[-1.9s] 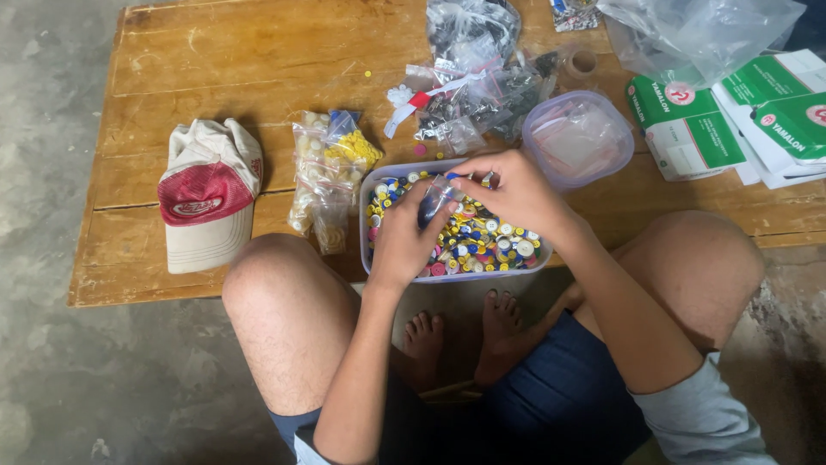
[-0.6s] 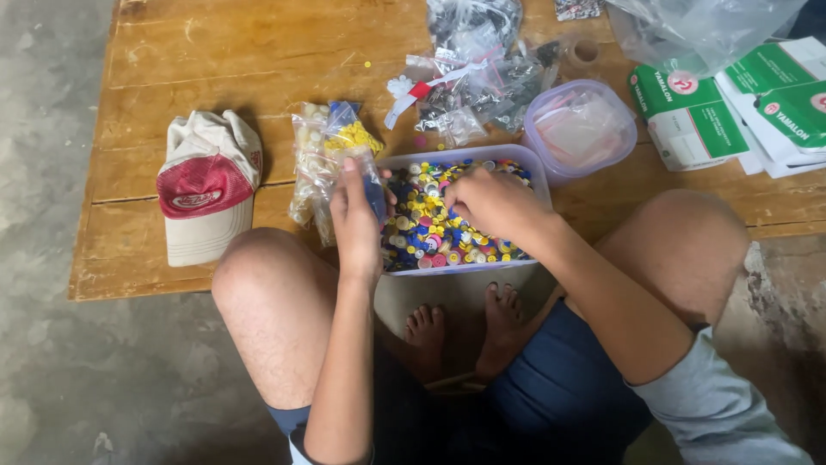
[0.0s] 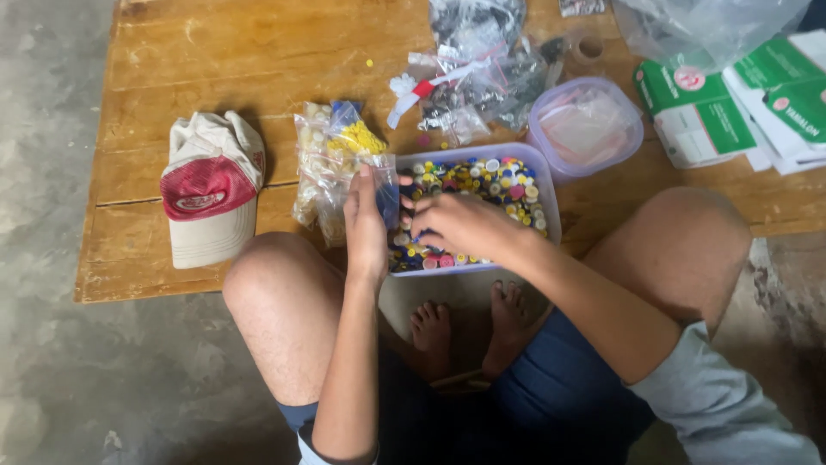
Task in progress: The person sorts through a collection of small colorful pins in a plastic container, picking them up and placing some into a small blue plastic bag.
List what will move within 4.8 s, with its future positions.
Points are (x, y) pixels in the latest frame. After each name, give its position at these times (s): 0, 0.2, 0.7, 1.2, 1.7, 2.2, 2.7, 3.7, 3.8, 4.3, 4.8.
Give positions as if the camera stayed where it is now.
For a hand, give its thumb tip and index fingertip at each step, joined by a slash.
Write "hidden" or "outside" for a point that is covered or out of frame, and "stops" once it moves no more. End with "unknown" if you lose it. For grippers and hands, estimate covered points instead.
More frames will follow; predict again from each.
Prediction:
small clear zip bag of blue buttons: (386, 196) (393, 194) (407, 196) (403, 196) (405, 191) (429, 194) (423, 200) (375, 191) (364, 183) (365, 188) (381, 186)
small blue button: hidden (421, 217) (432, 179) (431, 182) (432, 177) (461, 144) hidden hidden hidden hidden hidden
left hand: (362, 170)/(393, 179) (372, 170)/(404, 183) (427, 192)/(414, 174) (430, 195)/(415, 170) (431, 189)/(419, 170) (461, 192)/(444, 164) (457, 206)/(438, 165) (345, 167)/(374, 170) (372, 165)/(370, 171) (363, 166)/(354, 157) (413, 169)/(385, 158)
right hand: (421, 238)/(414, 236) (425, 213)/(417, 213) (444, 184)/(436, 174) (440, 190)/(434, 177) (440, 186)/(435, 173) (470, 152)/(463, 142) (451, 186)/(440, 181) (430, 209)/(416, 205) (421, 227)/(409, 215) (425, 214)/(422, 213) (426, 159)/(426, 151)

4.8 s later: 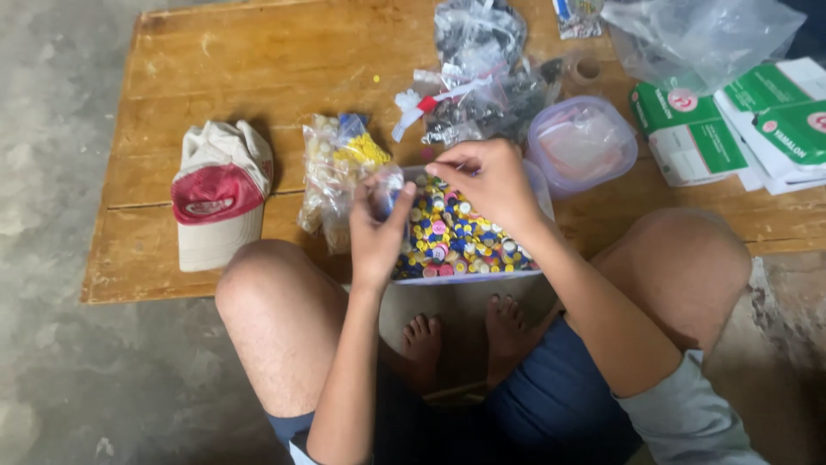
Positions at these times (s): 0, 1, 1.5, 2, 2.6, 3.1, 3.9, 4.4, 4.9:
small clear zip bag of blue buttons: (386, 195) (370, 202) (370, 206) (369, 200) (375, 204) (396, 196) (398, 199) (416, 212) (417, 213)
left hand: (417, 179)/(390, 168) (343, 178)/(362, 165) (341, 176)/(383, 188) (346, 180)/(369, 176) (354, 179)/(375, 174) (406, 186)/(391, 161) (404, 204)/(400, 176) (424, 224)/(415, 205) (431, 214)/(429, 200)
right hand: (430, 170)/(430, 163) (423, 198)/(426, 196) (416, 232)/(415, 221) (412, 229)/(404, 215) (432, 226)/(423, 226) (453, 211)/(446, 204) (449, 207)/(435, 204) (459, 213)/(450, 213) (458, 213)/(455, 211)

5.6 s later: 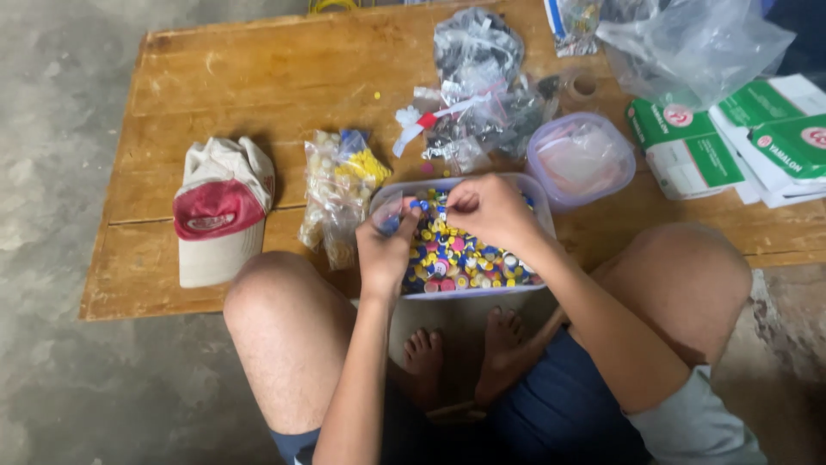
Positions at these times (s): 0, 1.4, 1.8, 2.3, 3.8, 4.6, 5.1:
small clear zip bag of blue buttons: (388, 218) (432, 252) (429, 186) (429, 214) (371, 203) (387, 196) (402, 194)
small blue button: hidden (468, 241) (497, 159) hidden hidden hidden hidden
left hand: (417, 207)/(415, 199) (482, 254)/(470, 243) (473, 193)/(460, 185) (470, 218)/(446, 221) (385, 202)/(376, 181) (405, 186)/(386, 164) (432, 177)/(412, 166)
right hand: (442, 217)/(446, 207) (473, 244)/(472, 228) (503, 163)/(493, 150) (447, 206)/(435, 199) (416, 225)/(409, 223) (403, 243)/(403, 226) (426, 199)/(426, 183)

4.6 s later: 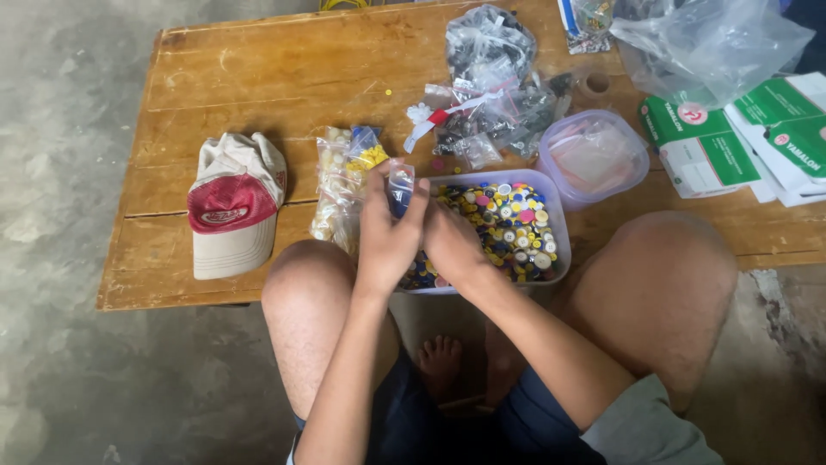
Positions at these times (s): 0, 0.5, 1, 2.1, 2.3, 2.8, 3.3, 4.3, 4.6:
small clear zip bag of blue buttons: (400, 191) (415, 190) (419, 198) (429, 215) (431, 210) (451, 204) (450, 199) (438, 190) (404, 183)
small blue button: hidden hidden (450, 183) (449, 193) (445, 203) hidden hidden hidden hidden
left hand: (419, 181)/(400, 159) (445, 173)/(425, 162) (455, 198)/(441, 169) (468, 212)/(456, 202) (464, 210)/(459, 202) (489, 196)/(475, 195) (491, 197)/(471, 179) (457, 177)/(450, 189) (420, 172)/(420, 191)
right hand: (414, 238)/(415, 222) (438, 195)/(438, 179) (453, 182)/(448, 168) (454, 194)/(448, 183) (454, 201)/(445, 189) (506, 162)/(481, 140) (478, 187)/(473, 150) (483, 178)/(480, 170) (486, 222)/(480, 211)

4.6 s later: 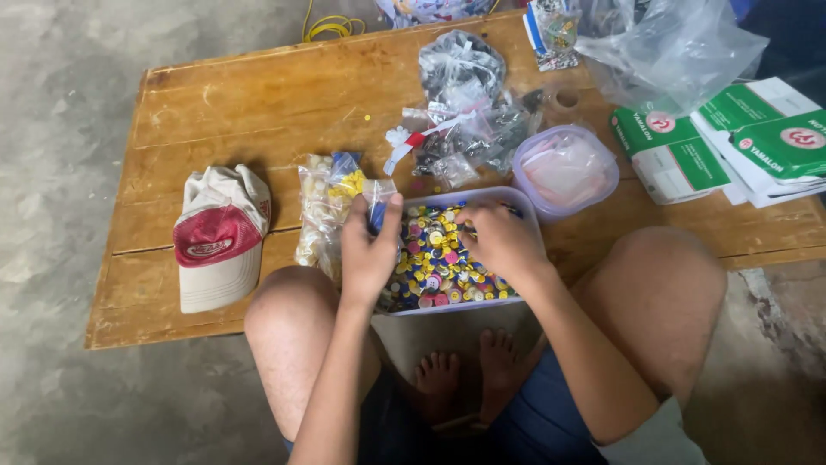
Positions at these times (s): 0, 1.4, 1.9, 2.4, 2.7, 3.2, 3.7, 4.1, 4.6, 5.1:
small clear zip bag of blue buttons: (378, 208) (389, 217) (404, 233) (415, 249) (414, 247) (403, 230) (395, 225) stops
small blue button: hidden hidden hidden hidden hidden (432, 232) (434, 220) (429, 227) (427, 226) (437, 208)
left hand: (392, 196)/(394, 215) (371, 193)/(389, 194) (412, 243)/(413, 242) (414, 262)/(412, 258) (417, 260)/(415, 259) (417, 242)/(423, 239) (411, 235)/(418, 228) (416, 234)/(425, 230) (416, 231)/(422, 230) (422, 220)/(417, 220)
right hand: (465, 239)/(459, 228) (438, 237)/(442, 230) (458, 241)/(442, 237) (442, 260)/(432, 257) (438, 263)/(428, 257) (439, 238)/(434, 229) (442, 230)/(438, 219) (437, 234)/(433, 224) (436, 235)/(430, 225) (443, 215)/(441, 205)

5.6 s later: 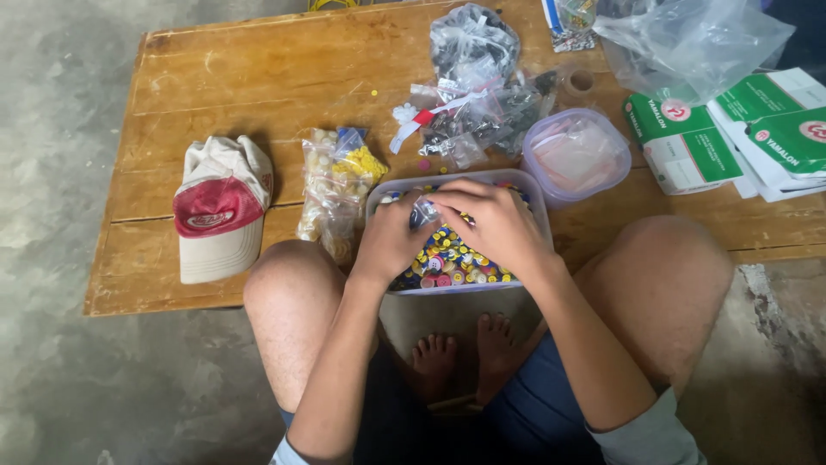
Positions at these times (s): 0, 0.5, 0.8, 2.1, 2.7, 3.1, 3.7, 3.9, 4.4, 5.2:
small clear zip bag of blue buttons: (422, 214) (418, 216) (428, 212) (438, 198) (431, 203) (435, 201) (430, 199) (426, 199) (420, 205) (430, 201)
left hand: (442, 218)/(431, 199) (445, 216)/(440, 210) (445, 207)/(441, 207) (440, 195)/(440, 174) (448, 212)/(440, 199) (449, 216)/(441, 188) (445, 210)/(422, 173) (440, 209)/(420, 172) (439, 209)/(436, 190) (441, 201)/(430, 185)
right hand: (441, 201)/(427, 199) (436, 212)/(423, 203) (441, 198)/(433, 190) (450, 181)/(456, 164) (451, 187)/(451, 185) (469, 189)/(456, 194) (463, 201)/(450, 194) (459, 205)/(446, 193) (449, 210)/(444, 190) (466, 196)/(452, 170)

